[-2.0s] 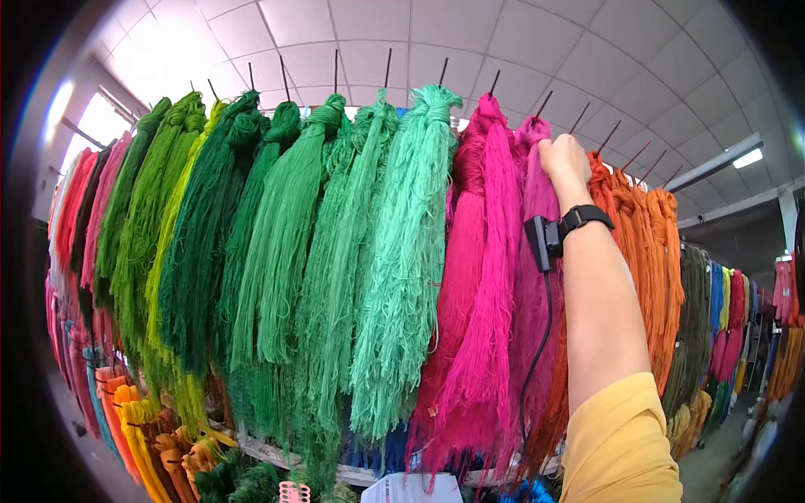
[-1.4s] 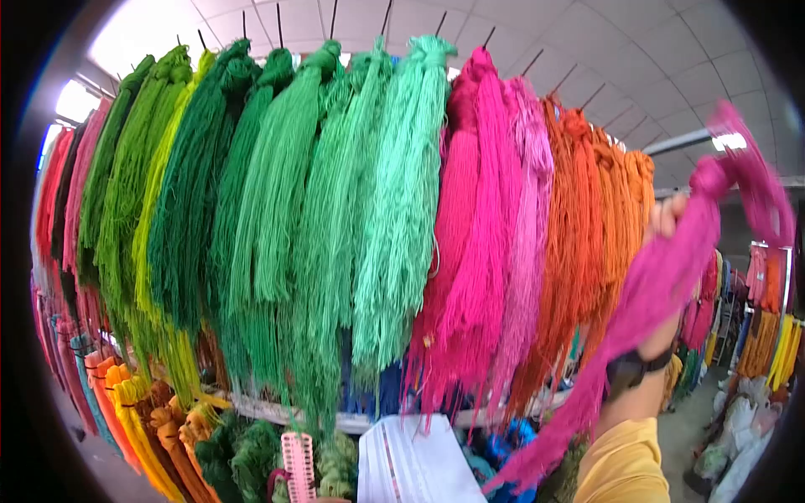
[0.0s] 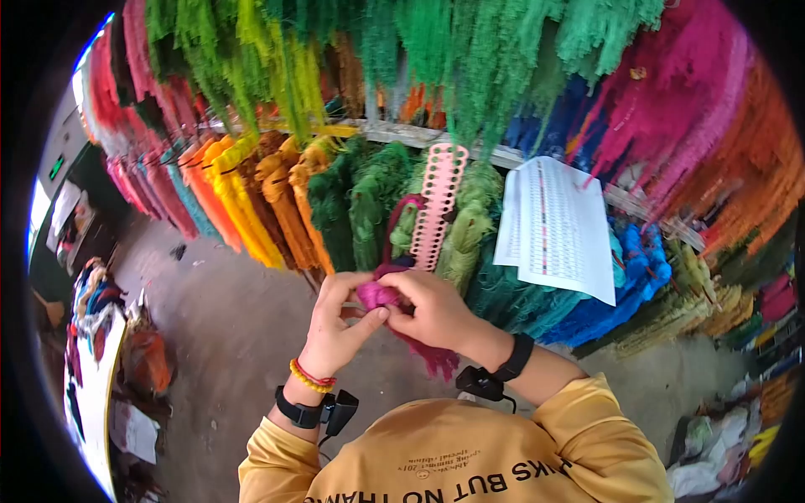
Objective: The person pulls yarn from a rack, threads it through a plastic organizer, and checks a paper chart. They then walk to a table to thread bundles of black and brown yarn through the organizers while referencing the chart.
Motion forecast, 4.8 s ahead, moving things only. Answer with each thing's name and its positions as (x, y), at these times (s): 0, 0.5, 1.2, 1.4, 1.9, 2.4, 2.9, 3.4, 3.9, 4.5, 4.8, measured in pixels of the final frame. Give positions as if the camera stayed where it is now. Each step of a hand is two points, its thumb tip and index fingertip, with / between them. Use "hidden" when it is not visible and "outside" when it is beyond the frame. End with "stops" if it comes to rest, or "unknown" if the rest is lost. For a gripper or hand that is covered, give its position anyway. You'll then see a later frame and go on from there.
magenta yarn skein: (384, 299) (406, 317) (412, 308) (403, 288) (410, 304) (376, 317) (380, 292) (351, 339) (370, 320) (373, 325) (376, 329)
left hand: (382, 307)/(370, 283) (392, 309)/(391, 291) (379, 285)/(385, 264) (371, 277)/(378, 247) (374, 255)/(380, 233) (383, 285)/(394, 259) (347, 326)/(350, 327) (319, 274)/(359, 274) (366, 291)/(385, 287) stops
right hand: (391, 308)/(387, 283) (414, 309)/(412, 294) (425, 298)/(426, 282) (419, 299)/(419, 282) (425, 318)/(422, 316) (384, 293)/(374, 265) (400, 235)/(399, 246) (388, 265)/(389, 255) (393, 298)/(388, 301) (393, 308)/(388, 313) (416, 283)/(401, 287)

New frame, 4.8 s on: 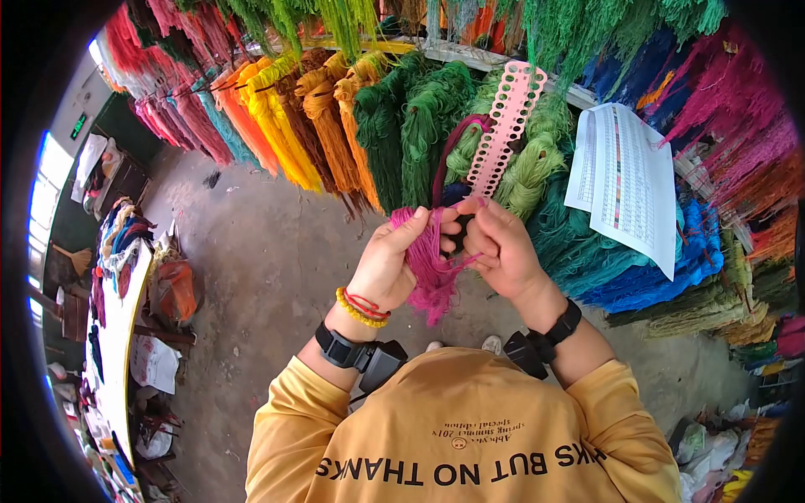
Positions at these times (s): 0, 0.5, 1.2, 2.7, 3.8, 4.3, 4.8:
magenta yarn skein: (428, 262) (423, 263) (426, 266) (438, 277) (412, 275) (306, 276) (418, 196)
thin bunch of magenta strands: hidden hidden hidden (471, 225) (571, 271) (666, 342) (515, 170)
left hand: (419, 210)/(447, 211) (420, 214)/(441, 212) (424, 217)/(446, 207) (429, 219)/(462, 219) (297, 220)/(305, 236) (228, 216)/(235, 219) (446, 170)/(451, 168)
right hand: (484, 211)/(464, 215) (445, 240)/(443, 241) (459, 242)/(457, 246) (459, 247)/(448, 242) (664, 266)/(661, 267) (731, 335)/(727, 329) (492, 173)/(514, 163)

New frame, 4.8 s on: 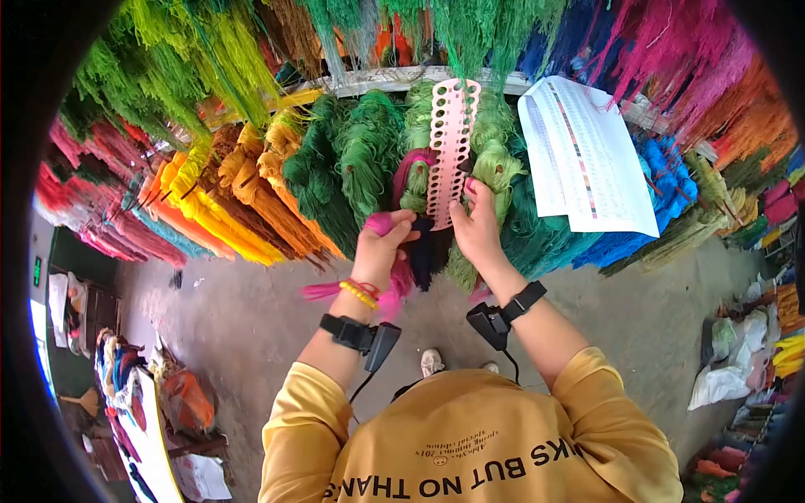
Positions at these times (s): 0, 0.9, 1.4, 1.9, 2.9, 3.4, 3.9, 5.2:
magenta yarn skein: (387, 258) (394, 242) (401, 240) (410, 238) (405, 235) (390, 244) (377, 259) (382, 287)
thin bunch of magenta strands: (473, 191) (450, 209) (432, 222) (433, 222) (435, 222) (435, 235) (416, 216) (414, 234)
pink plastic organizer with a few threads: (449, 153) (433, 204) (440, 210) (448, 192) (441, 204) (433, 198) (447, 177) (414, 182)
left hand: (405, 221)/(409, 215) (424, 230)/(427, 219) (434, 237)/(438, 224) (440, 230)/(449, 219) (433, 229)/(433, 231) (410, 229)/(414, 226) (396, 228)/(402, 224) (361, 238)/(390, 239)
right hand: (451, 203)/(469, 183) (471, 224)/(478, 210) (444, 234)/(448, 229) (452, 236)/(456, 225) (442, 226)/(453, 209) (447, 221)/(447, 228) (460, 198)/(460, 208) (447, 204)/(450, 210)

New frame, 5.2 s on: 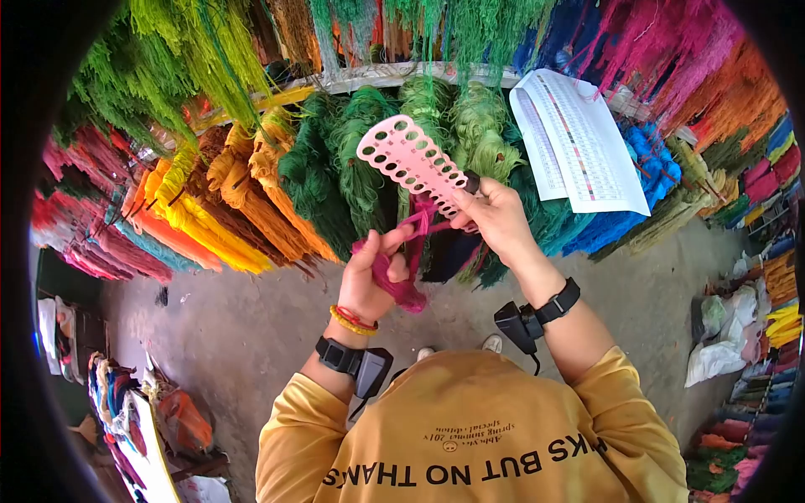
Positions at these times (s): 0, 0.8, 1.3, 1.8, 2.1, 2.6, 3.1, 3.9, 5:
magenta yarn skein: (394, 279) (281, 307) (359, 299) (401, 251) (468, 237) (500, 282) (541, 311) (502, 293) hidden
thin bunch of magenta strands: (423, 224) (391, 250) (415, 208) stops
pink plastic organizer with a few threads: (425, 170) (438, 165) (435, 165) (450, 159) stops
left hand: (369, 231)/(400, 230) (277, 263)/(288, 262) (329, 255)/(342, 260) (392, 204)/(403, 218) (471, 180)/(487, 198) (535, 270)/(534, 272) (592, 349)/(576, 347) (487, 230)/(486, 262) unknown
right hand: (456, 192)/(457, 198) (454, 175)/(453, 192) (445, 184)/(448, 197) (395, 318)/(389, 309) (444, 231)/(442, 203) (548, 324)/(548, 311) (583, 323)/(547, 296) (542, 324)/(529, 294) unknown

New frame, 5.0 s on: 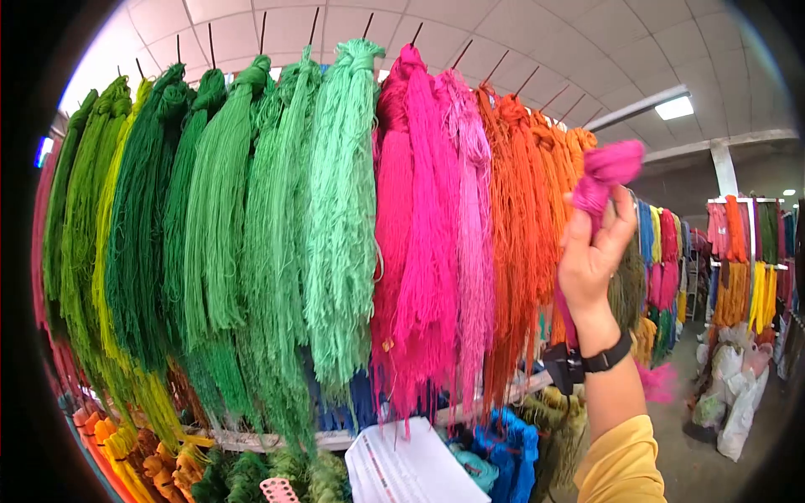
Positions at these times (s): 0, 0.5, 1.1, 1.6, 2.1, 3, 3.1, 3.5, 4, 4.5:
pink plastic organizer with a few threads: (282, 492) (282, 492) (282, 492) (282, 492) outside outside outside hidden hidden hidden
white paper color chart: (409, 465) (409, 465) (409, 465) (409, 465) (404, 475) (386, 483) (360, 496) outside hidden hidden

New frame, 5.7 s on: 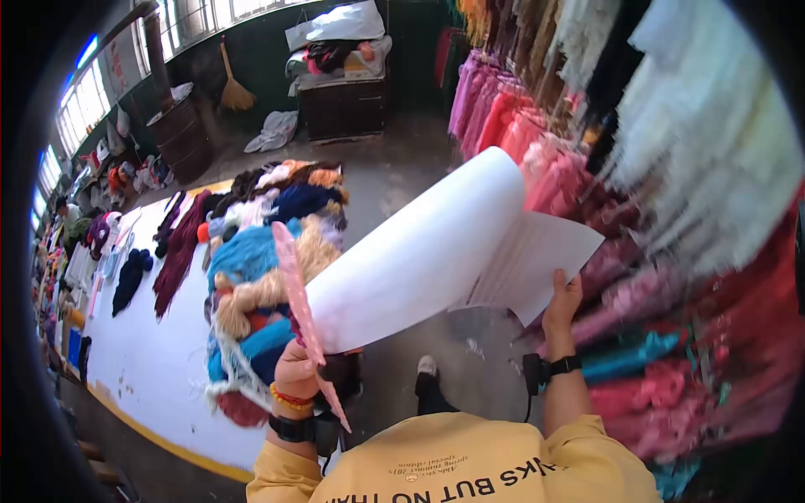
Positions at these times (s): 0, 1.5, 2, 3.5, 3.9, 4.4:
thin bunch of magenta strands: hidden (303, 84) (252, 99) hidden hidden (191, 197)
pink plastic organizer with a few threads: (307, 327) (308, 82) (256, 96) (179, 178) (186, 199) (187, 200)
white paper color chart: (453, 251) (329, 76) (273, 85) (176, 170) (177, 187) (173, 184)
pink plastic organizer with purple and black yarn: hidden (170, 205) (170, 205) (162, 210) (164, 220) (159, 218)
left hand: (306, 362)/(326, 346) (311, 83)/(311, 82) (259, 96)/(259, 96) (181, 176)/(180, 178) (188, 194)/(187, 196) (190, 194)/(188, 196)
right hand: (557, 271)/(558, 262) (334, 71)/(332, 72) (277, 76)/(275, 81) (169, 186)/(169, 192) (173, 198)/(169, 202) (166, 197)/(168, 199)

